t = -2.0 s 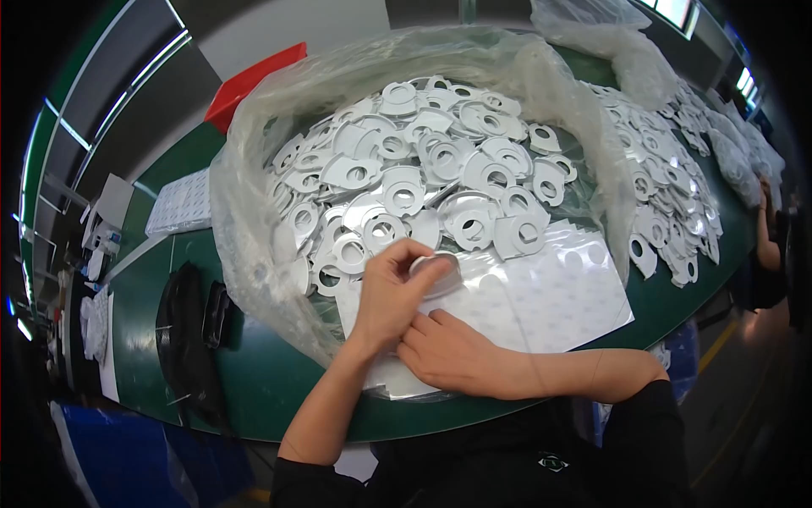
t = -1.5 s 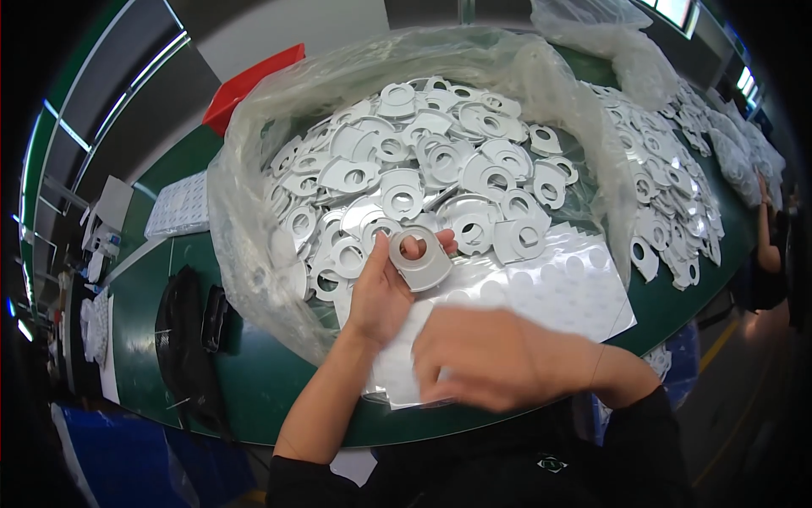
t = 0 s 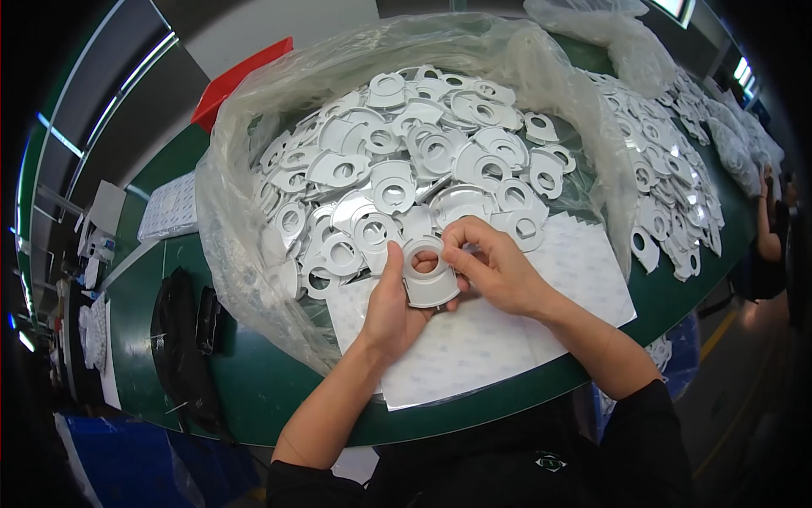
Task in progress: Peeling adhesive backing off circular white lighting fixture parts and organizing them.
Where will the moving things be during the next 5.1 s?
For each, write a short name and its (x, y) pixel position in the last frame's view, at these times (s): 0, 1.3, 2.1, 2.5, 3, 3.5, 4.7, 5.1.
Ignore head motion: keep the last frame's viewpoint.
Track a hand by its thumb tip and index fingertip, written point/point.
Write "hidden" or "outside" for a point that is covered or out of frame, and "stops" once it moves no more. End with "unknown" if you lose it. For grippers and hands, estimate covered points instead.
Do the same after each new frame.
white plastic fixture plate with round hole: hidden hidden hidden hidden (377, 238) (333, 224) (427, 268) (434, 272)
translucent adhesive ring: (425, 258) (431, 260) (440, 266) (442, 270) hidden hidden hidden hidden
translucent adhesive ring: hidden hidden hidden hidden hidden hidden (449, 229) (431, 255)
left hand: (386, 242)/(447, 252) (390, 244)/(454, 253) (394, 242)/(458, 265) (397, 232)/(456, 271) (399, 256)/(358, 210) (354, 226)/(346, 207) (382, 233)/(446, 241) (391, 241)/(453, 249)
right hand: (447, 255)/(448, 257) (454, 252)/(451, 249) (456, 275)/(473, 257) (465, 258)/(469, 261) (530, 183)/(526, 168) (401, 322)/(393, 301) (468, 241)/(466, 240) (455, 260)/(458, 263)

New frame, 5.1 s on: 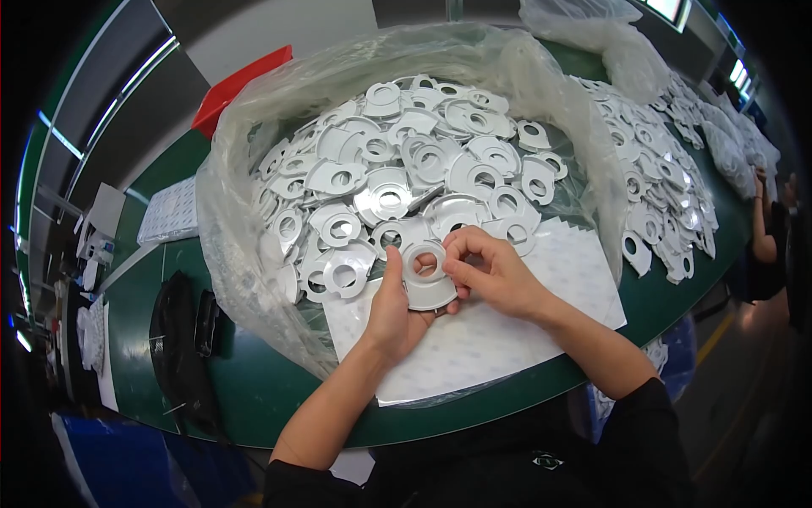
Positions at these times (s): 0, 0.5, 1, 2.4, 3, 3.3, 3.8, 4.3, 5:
white plastic fixture plate with round hole: (428, 277) (427, 279) (428, 279) (437, 283) (441, 287) (448, 293) (439, 293) (433, 295) (592, 140)
translucent adhesive ring: (425, 260) (425, 264) (425, 264) (434, 270) (440, 275) (449, 278) (444, 279) (438, 283) hidden
left hand: (386, 247)/(446, 255) (387, 247)/(440, 264) (388, 246)/(436, 267) (439, 275)/(448, 262) (445, 275)/(451, 259) (446, 269)/(456, 250) (389, 241)/(455, 246) (395, 241)/(454, 251) (401, 253)/(444, 254)
right hand: (448, 266)/(451, 268) (448, 270)/(450, 273) (447, 271)/(450, 273) (456, 264)/(453, 265) (456, 262)/(463, 272) (453, 262)/(481, 284) (456, 292)/(488, 278) (451, 265)/(460, 266) (618, 152)/(606, 153)

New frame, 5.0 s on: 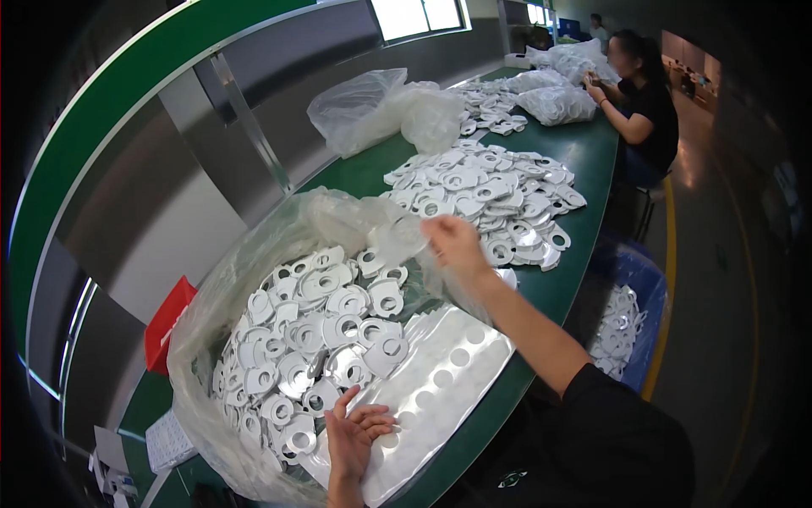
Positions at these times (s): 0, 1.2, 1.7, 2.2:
left hand: (321, 408)/(358, 389) (359, 407)/(376, 398) (362, 410)/(379, 399) (358, 417)/(373, 407)

